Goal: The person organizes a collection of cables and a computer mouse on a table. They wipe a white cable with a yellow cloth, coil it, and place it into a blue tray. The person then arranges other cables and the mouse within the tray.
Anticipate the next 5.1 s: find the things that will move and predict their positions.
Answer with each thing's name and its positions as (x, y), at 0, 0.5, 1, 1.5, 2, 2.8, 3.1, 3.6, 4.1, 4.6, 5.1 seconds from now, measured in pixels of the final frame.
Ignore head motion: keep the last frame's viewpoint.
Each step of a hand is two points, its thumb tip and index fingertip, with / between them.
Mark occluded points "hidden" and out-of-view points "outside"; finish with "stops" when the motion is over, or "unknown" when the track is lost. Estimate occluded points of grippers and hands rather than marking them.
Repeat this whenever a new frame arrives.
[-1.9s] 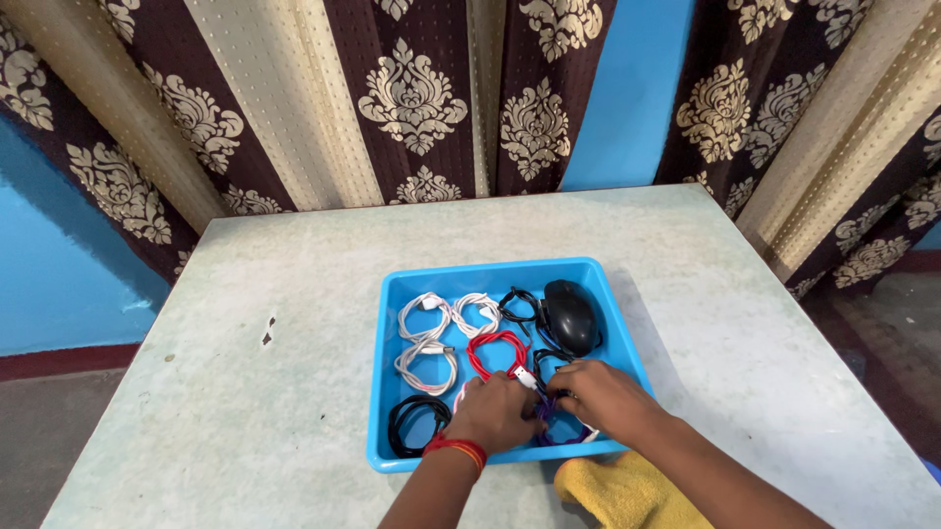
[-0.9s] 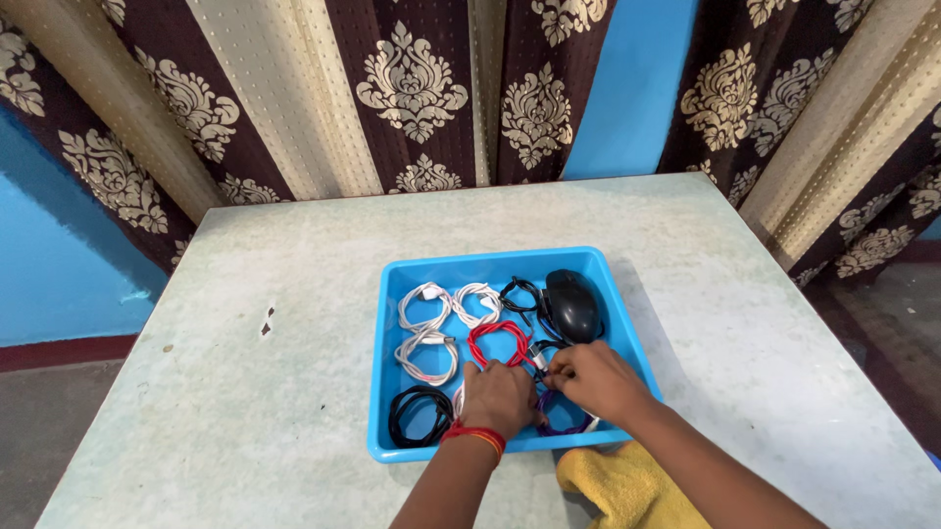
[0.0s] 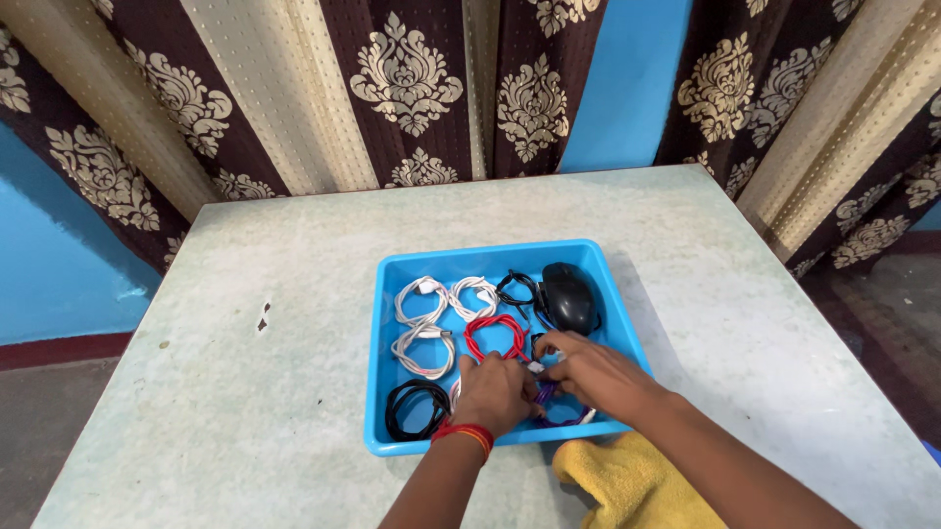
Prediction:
black cable with silver plug: (541, 345) (541, 345) (541, 345) (561, 354) (557, 355) (554, 353) (556, 349) (551, 346) (546, 367) stops
left hand: (538, 417)/(530, 403) (541, 414)/(530, 399) (538, 413)/(529, 394) (548, 393)/(547, 372) (535, 412)/(539, 377) (535, 361)/(530, 350) (527, 363)/(529, 354) (541, 361)/(527, 328) (491, 363)/(463, 316) (493, 348)/(460, 298) (488, 255)/(432, 207)
right hand: (567, 392)/(545, 378) (563, 397)/(555, 378) (568, 388)/(549, 370) (575, 380)/(569, 359) (568, 401)/(562, 373) (581, 354)/(581, 358) (576, 351)/(568, 344) (565, 365)/(568, 351) (549, 373)/(548, 326) (537, 349)/(534, 294) (515, 261)/(533, 193)

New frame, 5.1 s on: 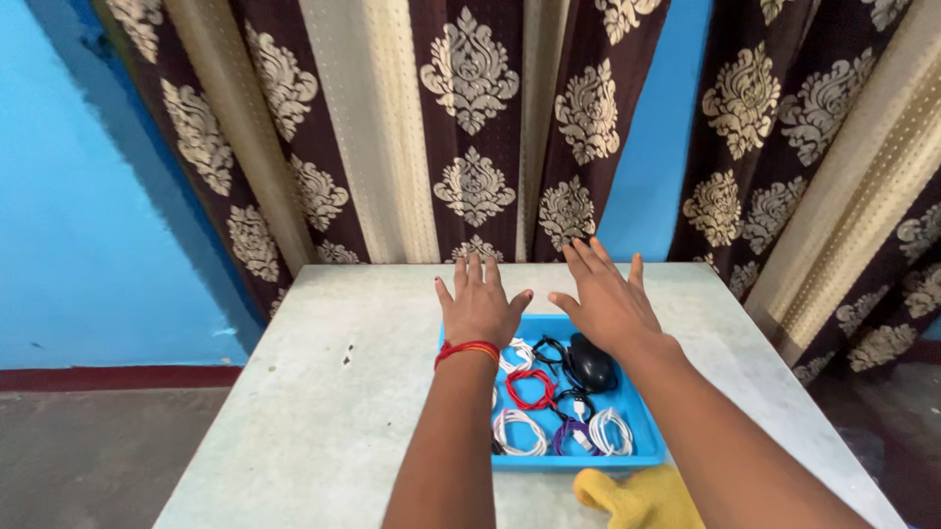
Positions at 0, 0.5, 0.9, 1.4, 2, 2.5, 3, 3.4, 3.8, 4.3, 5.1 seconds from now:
left hand: (531, 294)/(488, 255) (526, 339)/(496, 290) (525, 285)/(483, 281) (400, 280)/(437, 271) (405, 276)/(446, 266) (401, 277)/(444, 267) (460, 270)/(465, 281) (525, 342)/(503, 295) (523, 344)/(497, 298) (512, 340)/(485, 296) (513, 339)/(489, 296)
right hand: (554, 299)/(569, 248) (573, 323)/(579, 267) (588, 259)/(615, 247) (700, 284)/(644, 283) (678, 261)/(621, 262) (688, 260)/(628, 260) (554, 288)/(586, 256) (562, 326)/(579, 277) (564, 323)/(582, 274) (571, 321)/(589, 274) (572, 321)/(591, 273)

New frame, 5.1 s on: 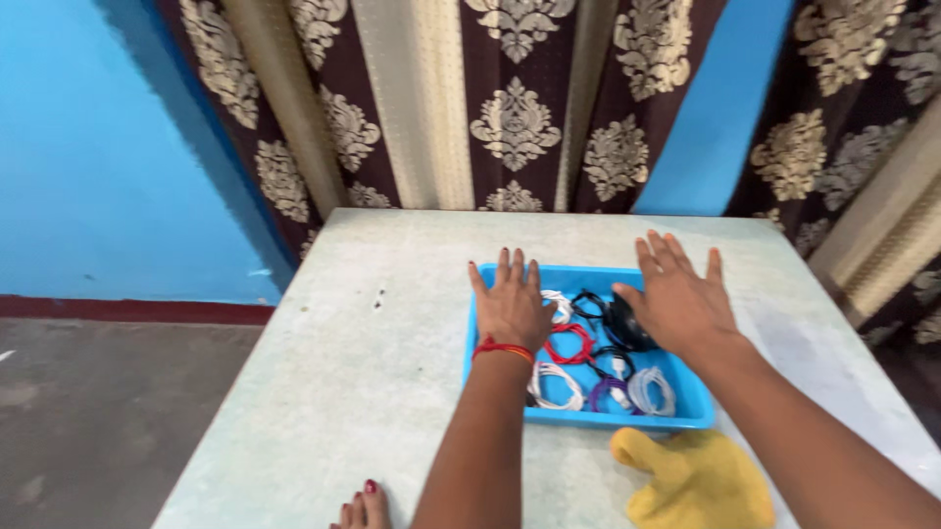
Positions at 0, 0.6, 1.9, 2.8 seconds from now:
left hand: (555, 305)/(531, 259) (454, 225)/(477, 232) (439, 234)/(474, 233) unknown
right hand: (620, 289)/(644, 239) (773, 234)/(699, 244) (787, 240)/(712, 247) (784, 239)/(711, 247)

